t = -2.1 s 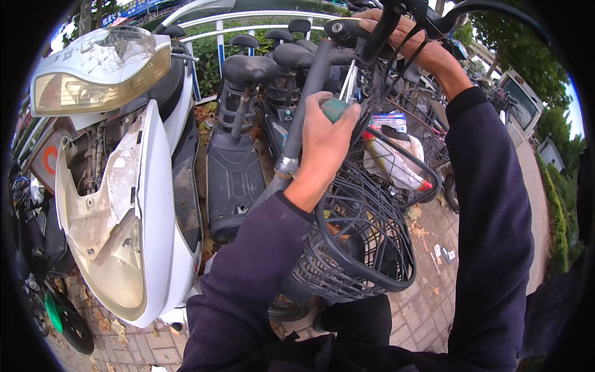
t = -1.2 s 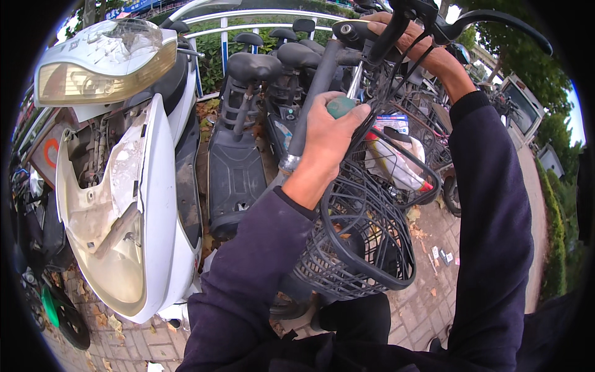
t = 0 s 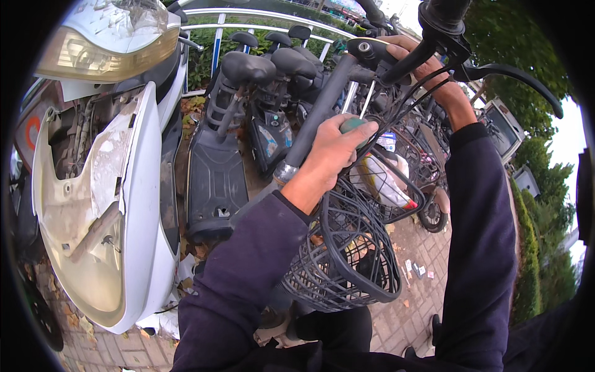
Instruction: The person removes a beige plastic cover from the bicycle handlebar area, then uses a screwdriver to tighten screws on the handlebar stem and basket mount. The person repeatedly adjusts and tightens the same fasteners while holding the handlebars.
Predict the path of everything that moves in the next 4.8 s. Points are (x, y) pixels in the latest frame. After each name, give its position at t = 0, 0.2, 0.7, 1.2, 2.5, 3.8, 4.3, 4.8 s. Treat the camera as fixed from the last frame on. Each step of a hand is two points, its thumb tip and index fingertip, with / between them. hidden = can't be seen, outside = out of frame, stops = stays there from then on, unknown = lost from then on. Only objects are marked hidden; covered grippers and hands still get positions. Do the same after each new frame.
left hand: (371, 125)/(364, 128) (366, 119)/(362, 129) (370, 124)/(347, 114) (358, 124)/(343, 116) (361, 118)/(362, 122) (364, 126)/(357, 123) (363, 125)/(337, 111) (368, 122)/(357, 121)

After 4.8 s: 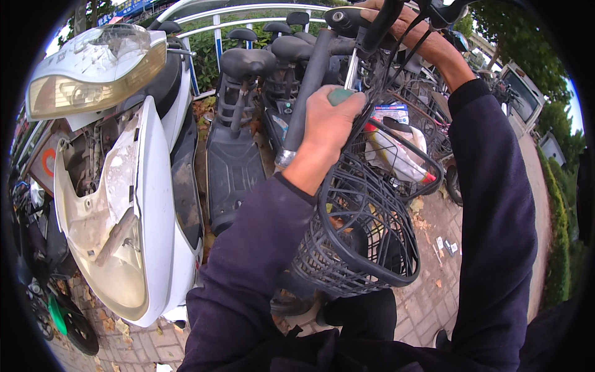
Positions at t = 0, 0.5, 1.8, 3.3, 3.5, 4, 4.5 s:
green-handled screwdriver: (343, 91) (344, 102) (318, 107) (263, 235) (258, 236) (258, 240) (267, 240)
left hand: (361, 94)/(352, 96) (350, 89)/(359, 90) (335, 112)/(330, 108) (264, 234)/(270, 232) (258, 234)/(265, 233) (259, 236)/(264, 235) (266, 236)/(273, 234)
right hand: (362, 11)/(359, 14) (363, 11)/(360, 14) (370, 17)/(360, 10) (414, 28)/(382, 33) (415, 31)/(378, 37) stops

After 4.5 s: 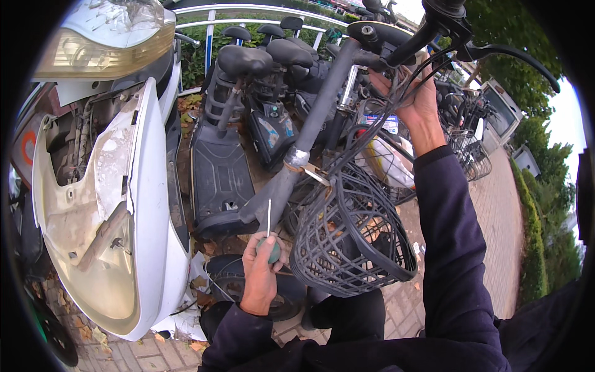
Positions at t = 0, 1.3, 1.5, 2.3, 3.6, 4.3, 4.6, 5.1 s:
green-handled screwdriver: (269, 242) (266, 244) (259, 240) (426, 224) (359, 121) (386, 141) (394, 157) (355, 118)
left hand: (269, 238)/(274, 236) (261, 239)/(269, 236) (247, 237)/(263, 225) (411, 260)/(402, 217) (343, 113)/(337, 108) (361, 37)/(371, 0) (383, 47)/(397, 26) (360, 113)/(360, 113)
right hand: (426, 56)/(390, 50) (421, 78)/(405, 79) (419, 199)/(405, 170) (417, 249)/(422, 218) (355, 134)/(354, 116) (377, 148)/(379, 141) (383, 171)/(387, 152) (345, 134)/(356, 109)

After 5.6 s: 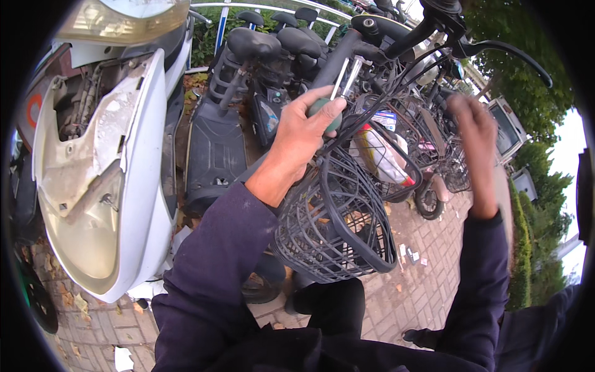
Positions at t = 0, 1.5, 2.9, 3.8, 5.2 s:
green-handled screwdriver: (328, 105) (355, 84) (355, 93) (358, 95) (350, 89)
left hand: (347, 98)/(341, 92) (375, 83)/(370, 80) (349, 80)/(360, 91) (350, 90)/(360, 92) (347, 72)/(347, 89)
right hand: (455, 100)/(451, 97) (386, 12)/(373, 17) (385, 26)/(370, 14) (379, 27)/(361, 16) (381, 25)/(369, 15)

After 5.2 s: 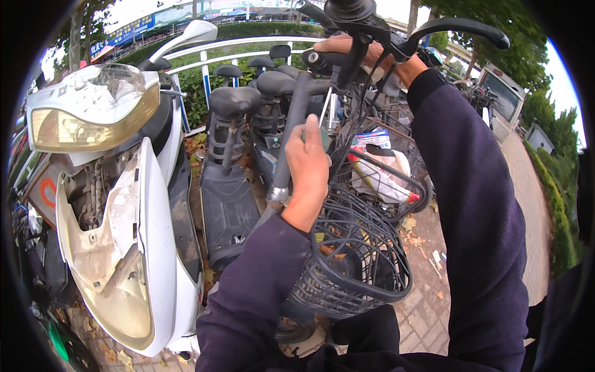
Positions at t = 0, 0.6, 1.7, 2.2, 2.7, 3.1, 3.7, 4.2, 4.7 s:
left hand: (310, 117)/(319, 131) (308, 119)/(331, 123) (300, 115)/(321, 130) (295, 115)/(313, 124) (305, 117)/(312, 123) (301, 118)/(304, 119) (304, 119)/(325, 128) (323, 122)/(305, 120) (297, 125)/(324, 129)
right hand: (328, 53)/(314, 46) (331, 53)/(313, 46) (346, 56)/(318, 46) (341, 57)/(316, 47) (331, 57)/(314, 47) (329, 55)/(314, 47) (341, 59)/(317, 50) stops

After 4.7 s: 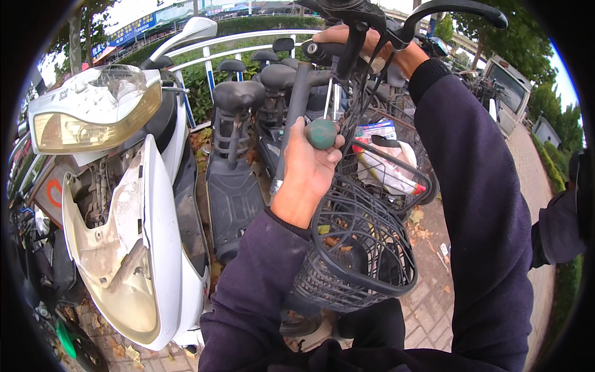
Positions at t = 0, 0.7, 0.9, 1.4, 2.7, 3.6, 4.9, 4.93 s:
green-handled screwdriver: (324, 126) (316, 118) (308, 117) (320, 124) (322, 124) (325, 122) (316, 127) (314, 129)
left hand: (299, 117)/(326, 121) (326, 115)/(306, 112) (316, 110)/(309, 114) (301, 115)/(320, 121) (300, 112)/(330, 120) (311, 112)/(322, 120) (316, 120)/(321, 124) (315, 122)/(320, 125)
right hand: (344, 48)/(315, 38) (341, 51)/(317, 41) (340, 50)/(318, 40) (338, 48)/(315, 40) (336, 45)/(319, 37) (337, 42)/(315, 40) (394, 54)/(394, 55) (393, 73)/(393, 73)

